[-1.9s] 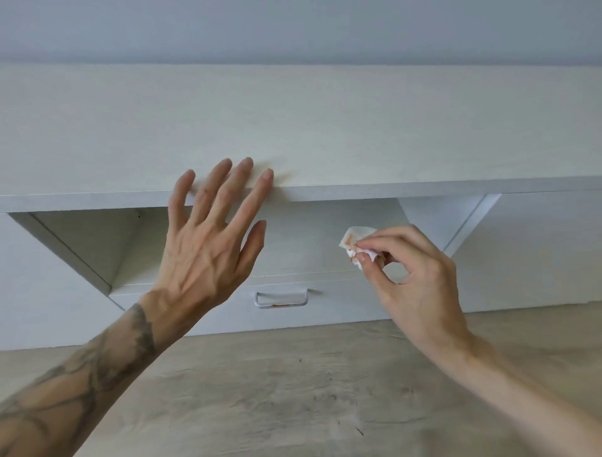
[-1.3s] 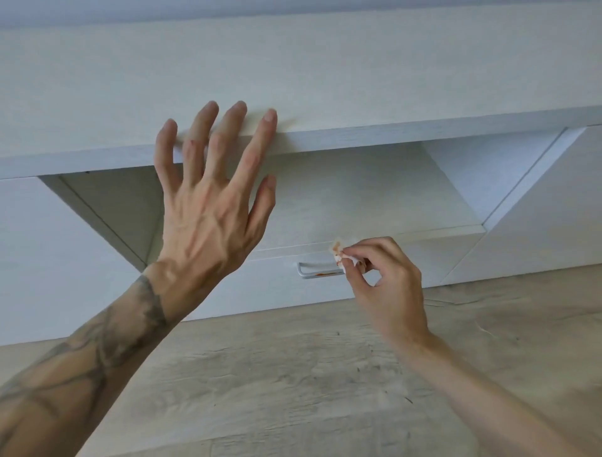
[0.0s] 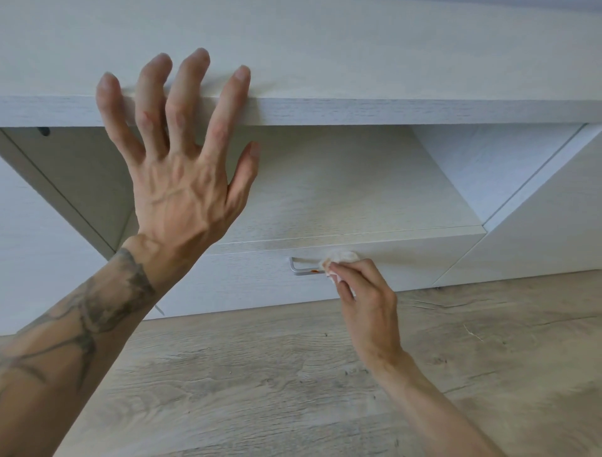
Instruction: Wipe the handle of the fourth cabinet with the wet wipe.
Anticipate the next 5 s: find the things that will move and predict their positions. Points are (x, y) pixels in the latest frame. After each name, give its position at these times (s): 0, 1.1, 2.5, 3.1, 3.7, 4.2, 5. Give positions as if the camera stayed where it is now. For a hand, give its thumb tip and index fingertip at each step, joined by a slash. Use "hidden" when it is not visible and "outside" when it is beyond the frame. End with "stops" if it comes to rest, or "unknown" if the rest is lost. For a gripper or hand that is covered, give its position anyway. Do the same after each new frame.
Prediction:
crumpled white wet wipe with orange stains: (337, 264) (317, 273) (315, 273) (294, 271) (309, 267) (308, 274) (364, 257)
right hand: (338, 277)/(331, 259) (322, 279)/(314, 264) (320, 277)/(314, 264) (298, 279)/(289, 267) (313, 282)/(307, 266) (312, 282)/(307, 266) (369, 265)/(363, 252)

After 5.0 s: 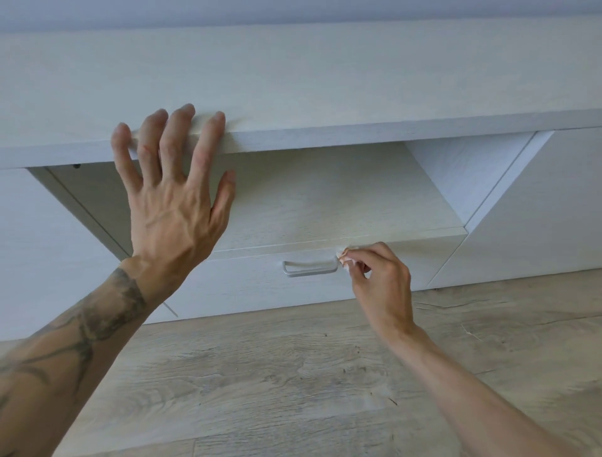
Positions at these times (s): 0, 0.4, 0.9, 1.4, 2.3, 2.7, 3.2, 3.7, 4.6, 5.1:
crumpled white wet wipe with orange stains: (347, 258) (263, 230) outside outside outside outside outside outside outside outside
left hand: (224, 169)/(205, 114) (138, 176)/(131, 120) outside outside outside outside outside outside outside outside
right hand: (351, 265)/(345, 253) (273, 238)/(266, 229) outside outside outside outside outside outside outside outside

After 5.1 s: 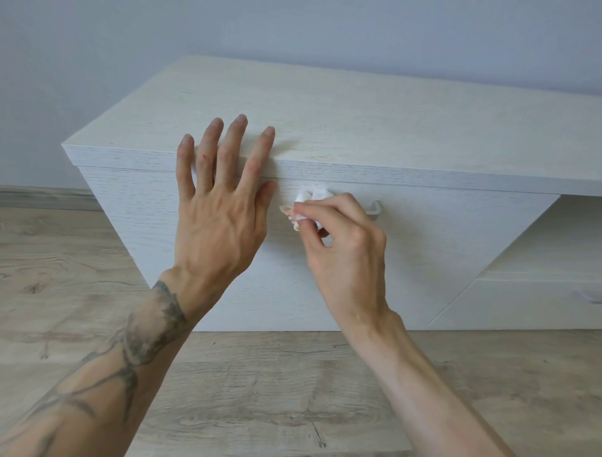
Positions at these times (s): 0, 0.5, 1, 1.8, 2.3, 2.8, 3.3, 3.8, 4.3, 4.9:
crumpled white wet wipe with orange stains: (305, 206) (312, 208) (333, 210) (309, 207) (411, 206) hidden hidden hidden hidden hidden
left hand: (261, 175)/(254, 125) (261, 177)/(254, 126) (261, 176)/(255, 125) (262, 176)/(256, 127) (267, 180)/(257, 135) outside unknown
right hand: (311, 215)/(301, 208) (320, 218)/(313, 209) (335, 219)/(326, 210) (310, 214)/(302, 208) (407, 214)/(403, 200) unknown

